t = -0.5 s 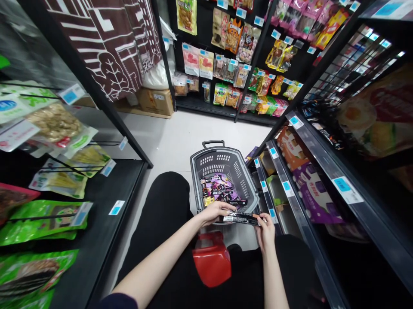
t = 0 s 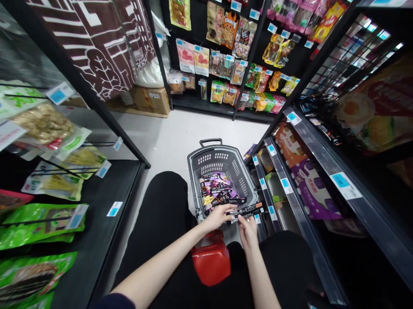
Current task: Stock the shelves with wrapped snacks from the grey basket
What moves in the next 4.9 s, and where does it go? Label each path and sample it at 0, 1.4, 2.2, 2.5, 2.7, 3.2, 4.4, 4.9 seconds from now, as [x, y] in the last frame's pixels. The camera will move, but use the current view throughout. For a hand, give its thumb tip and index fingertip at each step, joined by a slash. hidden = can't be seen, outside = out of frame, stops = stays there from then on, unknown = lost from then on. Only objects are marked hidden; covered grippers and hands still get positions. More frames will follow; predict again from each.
black wrapped snack sticks: [245, 212] [247, 220] [243, 210] [243, 208] [243, 208] [240, 205] [228, 202] [228, 202]
left hand: [234, 219]/[238, 208] [232, 224]/[236, 218] [229, 204]/[229, 205] [226, 205]/[224, 198] [227, 205]/[224, 202] [221, 197]/[221, 196] unknown
right hand: [237, 215]/[240, 210] [270, 210]/[262, 215] [274, 213]/[264, 214] [259, 214]/[262, 205] [260, 212]/[261, 211] [257, 212]/[258, 213] [324, 142]/[325, 138] [333, 149]/[330, 145]

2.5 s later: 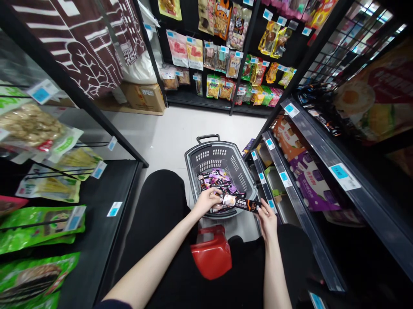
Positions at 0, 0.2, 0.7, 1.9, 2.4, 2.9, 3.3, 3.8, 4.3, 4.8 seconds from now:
black wrapped snack sticks: [241, 203] [242, 204] [238, 200] [227, 198] stops
black wrapped snack sticks: hidden hidden hidden [319, 118] [320, 125] [329, 126] [326, 145] [238, 207] [232, 222] [237, 224]
left hand: [225, 201]/[222, 194] [225, 201]/[223, 198] [220, 193]/[220, 192] unknown
right hand: [259, 208]/[261, 199] [259, 207]/[261, 205] [256, 206]/[258, 207] [323, 133]/[324, 129] [332, 140]/[329, 136] [347, 138]/[342, 137] [349, 158]/[341, 158] [246, 212]/[249, 203] [235, 220]/[237, 217] [255, 216]/[252, 214]

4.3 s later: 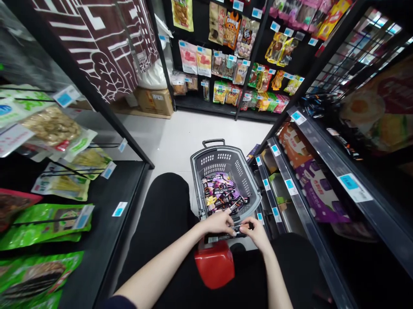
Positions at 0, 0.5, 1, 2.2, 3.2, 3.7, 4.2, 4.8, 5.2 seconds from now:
black wrapped snack sticks: [237, 228] [242, 231] [251, 216] [245, 207] [231, 202] [231, 202] [231, 202] hidden hidden
black wrapped snack sticks: [343, 143] [343, 143] [343, 143] [343, 143] [343, 143] [337, 137] [334, 143] [242, 209] [244, 213]
left hand: [235, 234]/[230, 232] [231, 239]/[240, 230] [229, 212]/[236, 206] [229, 199]/[227, 203] [213, 212]/[214, 209] unknown
right hand: [240, 227]/[242, 224] [261, 223]/[258, 221] [275, 219]/[269, 217] [264, 210]/[263, 217] [253, 191]/[250, 189] [341, 150]/[344, 144] [358, 160]/[351, 156] [252, 215]/[253, 211] [253, 219]/[253, 212]

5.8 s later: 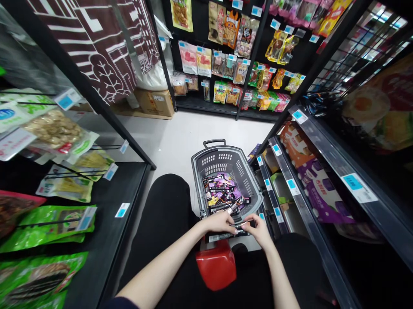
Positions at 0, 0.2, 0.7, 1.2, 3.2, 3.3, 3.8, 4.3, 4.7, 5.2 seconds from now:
black wrapped snack sticks: [237, 227] [234, 230] [247, 223] [246, 203] [231, 199] [231, 199] hidden hidden hidden hidden
black wrapped snack sticks: hidden hidden hidden hidden [364, 131] [369, 138] [242, 203] [245, 215] [245, 216] [246, 221]
left hand: [237, 234]/[231, 233] [239, 235]/[233, 234] [229, 230]/[242, 216] [230, 198]/[233, 198] [222, 205]/[222, 206] [224, 203]/[225, 203] [230, 202]/[230, 193] [234, 208]/[235, 206] [230, 199]/[236, 207] [234, 239]/[234, 229]
right hand: [242, 226]/[244, 222] [240, 222]/[242, 218] [267, 216]/[267, 215] [265, 212]/[263, 211] [395, 139]/[387, 140] [406, 149]/[399, 147] [262, 209]/[264, 205] [259, 217]/[259, 212] [266, 216]/[263, 210] [256, 216]/[260, 205]

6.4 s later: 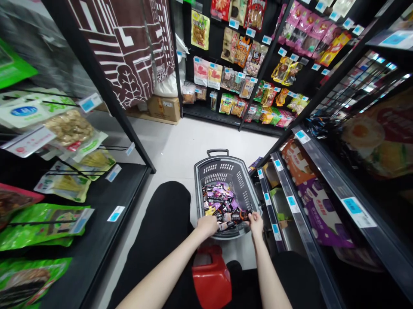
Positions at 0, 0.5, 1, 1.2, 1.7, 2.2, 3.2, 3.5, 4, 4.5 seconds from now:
black wrapped snack sticks: hidden [345, 152] [377, 163] [396, 171] [253, 225] [256, 226] [234, 219] [234, 213] [229, 212] [228, 212]
black wrapped snack sticks: hidden hidden hidden hidden hidden hidden hidden hidden [339, 154] [355, 159]
right hand: [247, 214]/[250, 215] [346, 168]/[340, 166] [404, 166]/[404, 167] outside [272, 221]/[276, 214] [281, 224]/[278, 224] [248, 216]/[246, 212] [252, 211]/[251, 207] [350, 162]/[345, 162] [375, 168]/[375, 166]

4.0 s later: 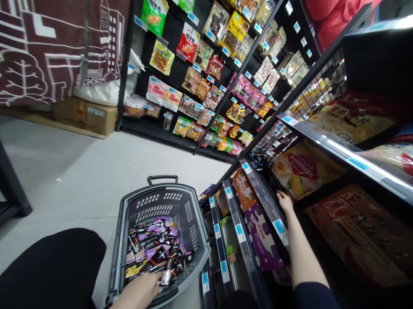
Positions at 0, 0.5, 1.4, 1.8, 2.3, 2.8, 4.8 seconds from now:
black wrapped snack sticks: [274, 185] [282, 189] [190, 287] outside outside [199, 295] [171, 270]
left hand: [162, 283]/[161, 286] [162, 282]/[163, 285] [180, 278]/[175, 274] outside outside outside/[190, 281] unknown
right hand: [280, 191]/[278, 191] [293, 195]/[293, 194] [211, 288]/[216, 280] [189, 304]/[196, 281] [215, 284]/[217, 276] [225, 278]/[220, 278] [267, 189]/[264, 187]

